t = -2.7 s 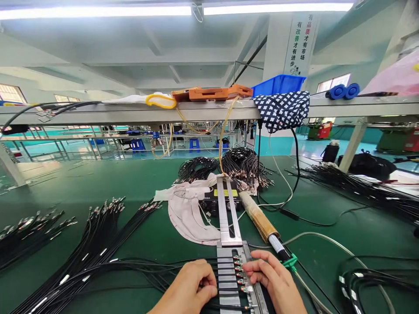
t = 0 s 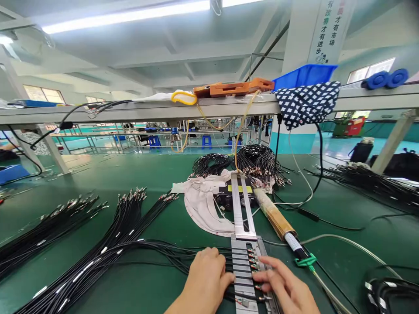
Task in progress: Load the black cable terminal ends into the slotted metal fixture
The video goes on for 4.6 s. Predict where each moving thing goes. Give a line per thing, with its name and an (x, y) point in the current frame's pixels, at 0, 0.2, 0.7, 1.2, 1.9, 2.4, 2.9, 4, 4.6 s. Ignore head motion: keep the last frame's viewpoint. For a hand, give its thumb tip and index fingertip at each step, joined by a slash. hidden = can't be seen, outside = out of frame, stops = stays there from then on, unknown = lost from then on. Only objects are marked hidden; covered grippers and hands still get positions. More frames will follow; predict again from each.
left hand: (230, 275)/(226, 278) (229, 289)/(233, 289) (226, 293)/(234, 295) (225, 287)/(231, 296) (230, 288)/(234, 293) (237, 294)/(234, 300) (225, 298)/(228, 293) (236, 290)/(241, 300) (239, 297)/(248, 304)

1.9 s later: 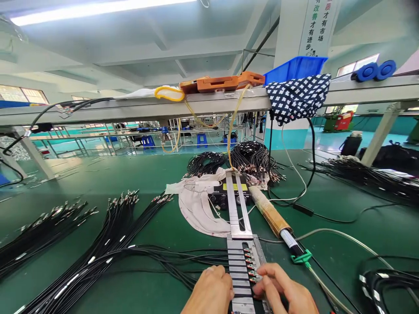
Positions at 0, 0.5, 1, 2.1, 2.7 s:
left hand: (226, 291)/(230, 296) (233, 297)/(230, 304) (220, 304)/(223, 298) (233, 293)/(238, 303) (235, 300)/(245, 307)

